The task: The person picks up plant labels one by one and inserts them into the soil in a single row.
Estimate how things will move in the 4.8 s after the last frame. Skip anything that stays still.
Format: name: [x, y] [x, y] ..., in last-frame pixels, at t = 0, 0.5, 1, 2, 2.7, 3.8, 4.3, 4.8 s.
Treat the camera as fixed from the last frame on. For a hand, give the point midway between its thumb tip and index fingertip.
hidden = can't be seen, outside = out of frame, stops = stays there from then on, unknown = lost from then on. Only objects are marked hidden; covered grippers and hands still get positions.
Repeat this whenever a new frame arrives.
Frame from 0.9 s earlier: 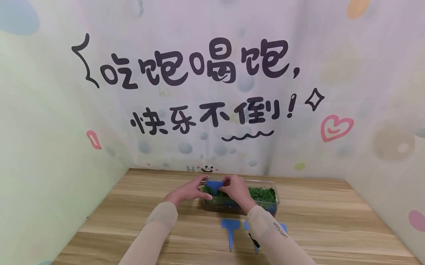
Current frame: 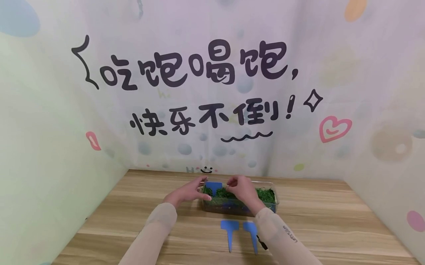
right hand: [226, 187] [227, 187] [228, 188] [231, 188] [234, 188] [234, 191] [234, 193] [233, 195]

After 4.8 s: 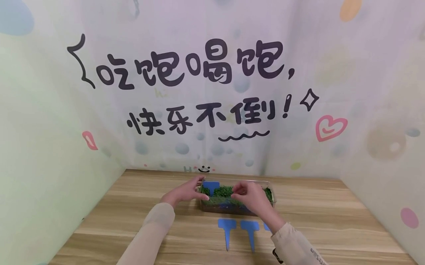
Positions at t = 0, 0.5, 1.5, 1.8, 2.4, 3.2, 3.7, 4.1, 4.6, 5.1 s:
right hand: [231, 194] [230, 198] [229, 204] [228, 206] [227, 209] [227, 213] [227, 214] [227, 215] stops

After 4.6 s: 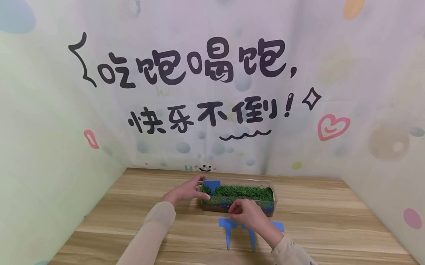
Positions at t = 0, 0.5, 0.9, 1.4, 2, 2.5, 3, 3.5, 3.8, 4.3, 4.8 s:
right hand: [228, 216] [228, 217] [228, 219] [228, 221] [227, 225] [226, 225] [225, 229] stops

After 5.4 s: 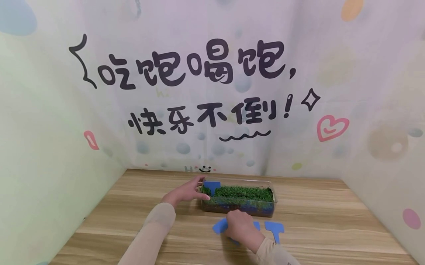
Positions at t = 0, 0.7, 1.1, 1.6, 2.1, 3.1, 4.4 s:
blue T-shaped plant label: [222, 228] [221, 230] [221, 230] [224, 227] [226, 221] [227, 207] [231, 187]
right hand: [227, 230] [226, 235] [225, 233] [226, 230] [228, 224] [229, 210] [231, 189]

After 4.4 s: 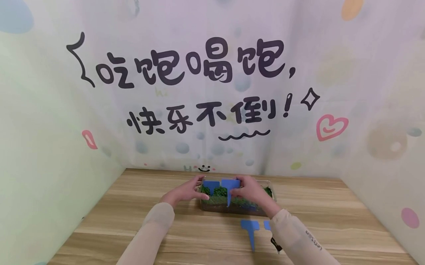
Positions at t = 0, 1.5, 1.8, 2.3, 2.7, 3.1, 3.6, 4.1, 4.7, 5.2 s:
blue T-shaped plant label: [230, 187] [234, 176] [234, 177] [234, 178] [234, 180] [232, 181] [229, 184] stops
right hand: [230, 189] [234, 178] [234, 179] [234, 180] [234, 181] [232, 182] [229, 185] [229, 188] stops

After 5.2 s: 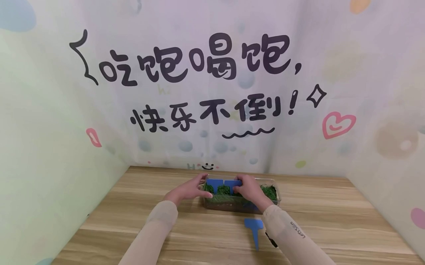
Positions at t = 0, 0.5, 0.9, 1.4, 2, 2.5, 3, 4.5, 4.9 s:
right hand: [232, 188] [232, 188] [232, 188] [233, 188] [234, 188] [235, 187] [238, 187] [246, 187] [248, 186]

